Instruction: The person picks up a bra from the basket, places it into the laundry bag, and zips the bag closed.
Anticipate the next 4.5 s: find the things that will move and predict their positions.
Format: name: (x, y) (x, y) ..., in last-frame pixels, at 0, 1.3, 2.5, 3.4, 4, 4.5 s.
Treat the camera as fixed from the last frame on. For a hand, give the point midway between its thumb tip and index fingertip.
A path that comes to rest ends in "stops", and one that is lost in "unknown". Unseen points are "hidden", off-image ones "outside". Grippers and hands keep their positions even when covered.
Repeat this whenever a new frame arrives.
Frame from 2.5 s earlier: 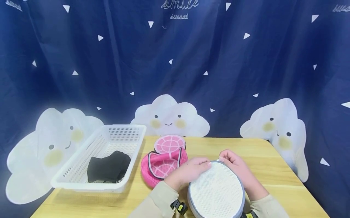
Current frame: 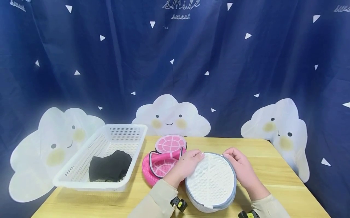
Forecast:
white mesh laundry bag: (211, 182) (210, 173) (218, 189) (211, 190) (210, 187) (209, 183)
left hand: (204, 156) (199, 152) (211, 165) (208, 163) (206, 160) (203, 157)
right hand: (224, 156) (230, 153) (223, 156) (218, 161) (219, 159) (221, 158)

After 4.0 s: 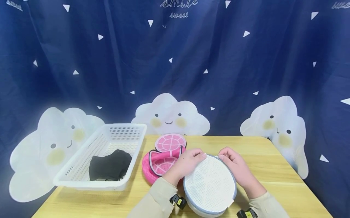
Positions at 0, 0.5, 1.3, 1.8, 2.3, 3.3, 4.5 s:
white mesh laundry bag: (210, 185) (209, 181) (208, 178) (206, 173) (211, 173) (213, 189) (210, 191)
left hand: (206, 158) (203, 155) (201, 153) (196, 149) (200, 147) (211, 163) (209, 167)
right hand: (219, 157) (221, 156) (223, 155) (226, 154) (229, 150) (219, 158) (216, 162)

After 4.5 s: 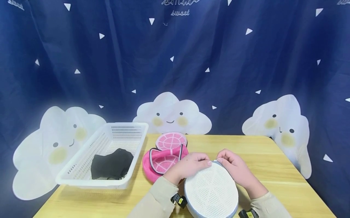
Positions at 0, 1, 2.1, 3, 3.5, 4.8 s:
white mesh laundry bag: (211, 190) (210, 185) (208, 171) (225, 150) (233, 153) (231, 154)
left hand: (210, 166) (206, 159) (197, 146) (205, 145) (215, 154) (211, 156)
right hand: (218, 161) (222, 157) (227, 152) (244, 138) (248, 139) (256, 134)

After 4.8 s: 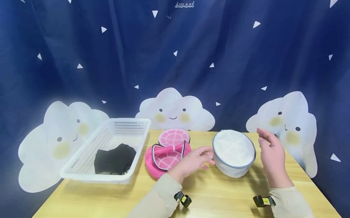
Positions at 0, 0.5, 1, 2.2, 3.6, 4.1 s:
black bra: (115, 159) (115, 159) (115, 159) (115, 159) (122, 160) (123, 159)
left hand: (214, 154) (199, 147) (165, 136) (119, 144) (117, 157) (119, 154)
right hand: (261, 132) (225, 131) (192, 143) (182, 147) (187, 155) (186, 155)

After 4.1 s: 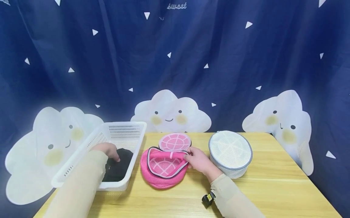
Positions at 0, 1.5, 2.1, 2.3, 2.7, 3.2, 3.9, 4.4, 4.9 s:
pink mesh laundry bag: (165, 163) (165, 164) (165, 164) (165, 166) (167, 169) (168, 171) (174, 167) (174, 167) (175, 165)
black bra: (117, 165) (131, 123) (154, 125) (161, 134) (171, 143) (173, 156) (176, 164) (176, 162) (176, 161)
left hand: (114, 159) (118, 109) (144, 111) (155, 120) (162, 129) (170, 146) (173, 163) (170, 153) (160, 148)
right hand: (183, 157) (183, 157) (184, 157) (184, 157) (185, 154) (185, 152) (187, 149) (188, 147) (191, 144)

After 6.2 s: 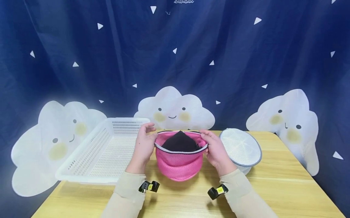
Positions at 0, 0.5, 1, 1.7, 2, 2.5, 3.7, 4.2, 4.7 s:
pink mesh laundry bag: (180, 156) (181, 156) (183, 154) (182, 158) (182, 158) (180, 162) (179, 168) stops
black bra: (180, 143) (183, 153) (184, 148) (182, 155) (182, 155) (181, 159) (179, 169) stops
left hand: (154, 130) (164, 133) (160, 131) (162, 135) (163, 135) (166, 140) (169, 140) (172, 140) (172, 141)
right hand: (199, 134) (195, 134) (200, 133) (193, 137) (194, 135) (194, 140) (195, 138) stops

